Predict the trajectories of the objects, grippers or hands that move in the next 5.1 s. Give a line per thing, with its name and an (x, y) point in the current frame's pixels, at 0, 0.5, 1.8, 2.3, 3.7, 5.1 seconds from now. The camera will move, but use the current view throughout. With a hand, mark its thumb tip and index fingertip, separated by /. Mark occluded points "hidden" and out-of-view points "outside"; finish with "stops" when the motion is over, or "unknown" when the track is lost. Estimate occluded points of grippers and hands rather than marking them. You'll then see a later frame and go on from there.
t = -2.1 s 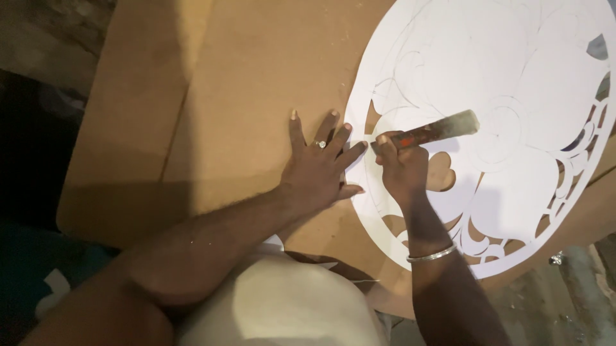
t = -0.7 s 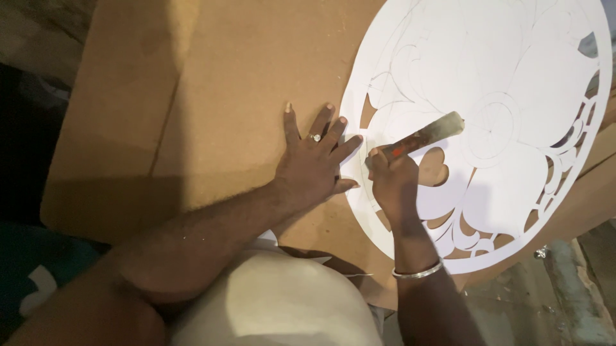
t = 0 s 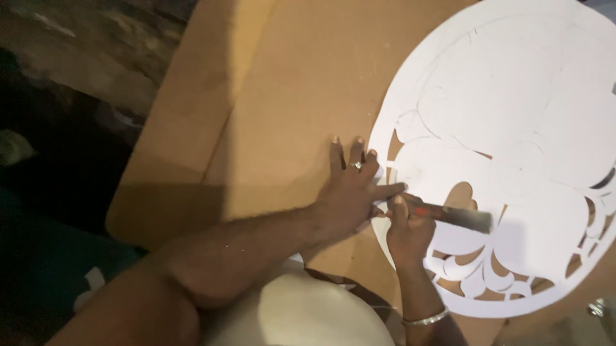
flat metal cutting knife with orange markings: (445, 214) (441, 227) (446, 226) (460, 229) (479, 222) (456, 176)
round white paper stencil with cut-out pattern: (510, 165) (513, 166) (514, 158) (515, 150) (515, 148) (478, 117)
left hand: (378, 215)/(401, 184) (378, 213)/(385, 189) (377, 211)/(388, 186) (382, 219)/(394, 188) (394, 183)/(409, 134) (401, 178)/(403, 121)
right hand: (400, 199)/(394, 199) (401, 206)/(400, 201) (405, 204)/(403, 199) (423, 205)/(422, 199) (432, 203)/(429, 200) (413, 181)/(412, 182)

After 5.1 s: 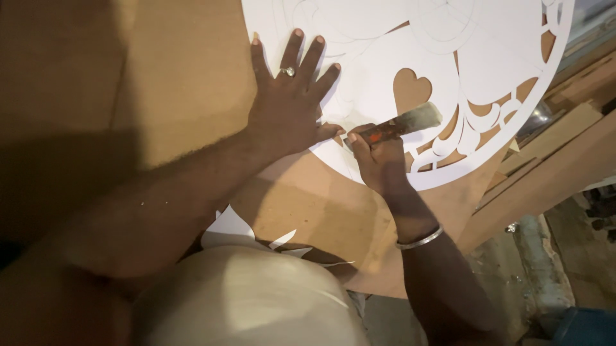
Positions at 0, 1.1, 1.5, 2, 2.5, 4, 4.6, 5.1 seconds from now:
flat metal cutting knife with orange markings: (395, 127) (382, 119) (414, 164) (413, 161) (412, 162) (421, 163) (439, 144) (422, 149)
round white paper stencil with cut-out pattern: (414, 58) (415, 45) (425, 30) (419, 15) (412, 18) (368, 42) (332, 42) (328, 41)
left hand: (339, 134)/(336, 66) (337, 132)/(332, 67) (337, 133)/(330, 71) (347, 148)/(325, 71) (345, 136)/(329, 74) (338, 150)/(336, 96) (345, 148)/(350, 114) (346, 149)/(355, 109)
right hand: (352, 136)/(350, 137) (345, 136)/(348, 139) (372, 147)/(368, 146) (376, 141)/(377, 132) (377, 141)/(376, 134) (391, 138)/(390, 131) (399, 129)/(398, 127) (381, 136)/(373, 138)

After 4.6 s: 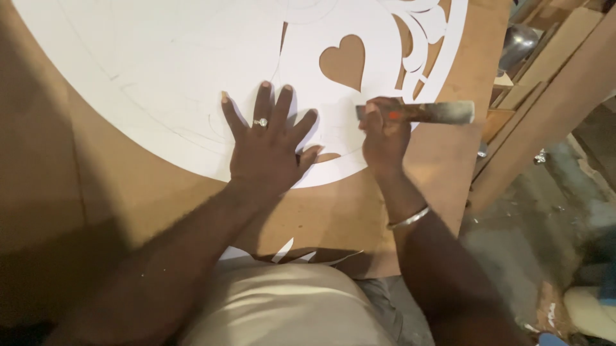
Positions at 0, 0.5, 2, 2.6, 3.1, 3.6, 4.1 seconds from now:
flat metal cutting knife with orange markings: (416, 112) (396, 126) (403, 126) (401, 115) (394, 117) (396, 125) (405, 123)
round white paper stencil with cut-out pattern: (265, 48) (260, 49) (258, 54) stops
right hand: (370, 109)/(369, 107) (350, 125)/(344, 129) (359, 126)/(354, 128) (356, 124)/(354, 126) (350, 133)/(349, 135) (355, 131)/(351, 132) (362, 125)/(357, 128)

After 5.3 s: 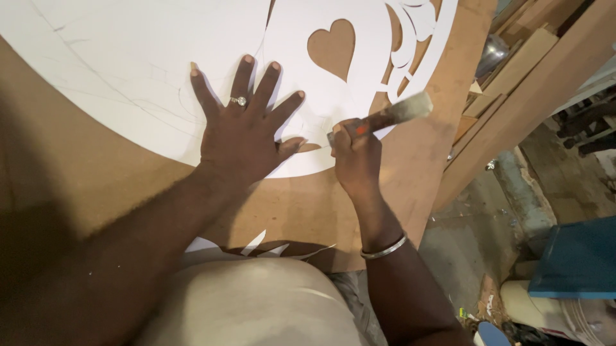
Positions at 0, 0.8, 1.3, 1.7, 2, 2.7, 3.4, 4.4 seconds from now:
flat metal cutting knife with orange markings: (381, 119) (371, 115) (362, 100) (361, 102) (362, 106) (364, 107) (371, 111) (374, 144)
round white paper stencil with cut-out pattern: (245, 37) (285, 42) (289, 41) (287, 41) (288, 41) (287, 31) (288, 31) (317, 36)
left hand: (303, 146)/(300, 95) (304, 134)/(302, 76) (304, 132)/(302, 74) (303, 133)/(301, 73) (304, 133)/(300, 71) (303, 130)/(299, 70) (305, 131)/(300, 71) (280, 139)/(297, 82)
right hand: (342, 133)/(335, 137) (328, 120)/(327, 124) (323, 117)/(322, 119) (322, 119)/(320, 123) (321, 123)/(320, 124) (323, 126)/(322, 128) (327, 118)/(324, 123) (330, 154)/(327, 153)

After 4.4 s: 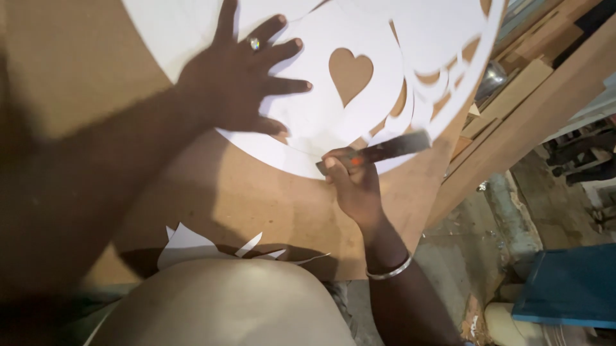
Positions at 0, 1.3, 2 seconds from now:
flat metal cutting knife with orange markings: (375, 154) (346, 89) (347, 87)
round white paper stencil with cut-out pattern: (332, 40) (359, 41) (358, 37)
left hand: (283, 138)/(306, 84) (284, 123)/(309, 63) (287, 122)/(311, 61)
right hand: (331, 159)/(328, 158) (306, 110)/(308, 112) (308, 112)/(309, 114)

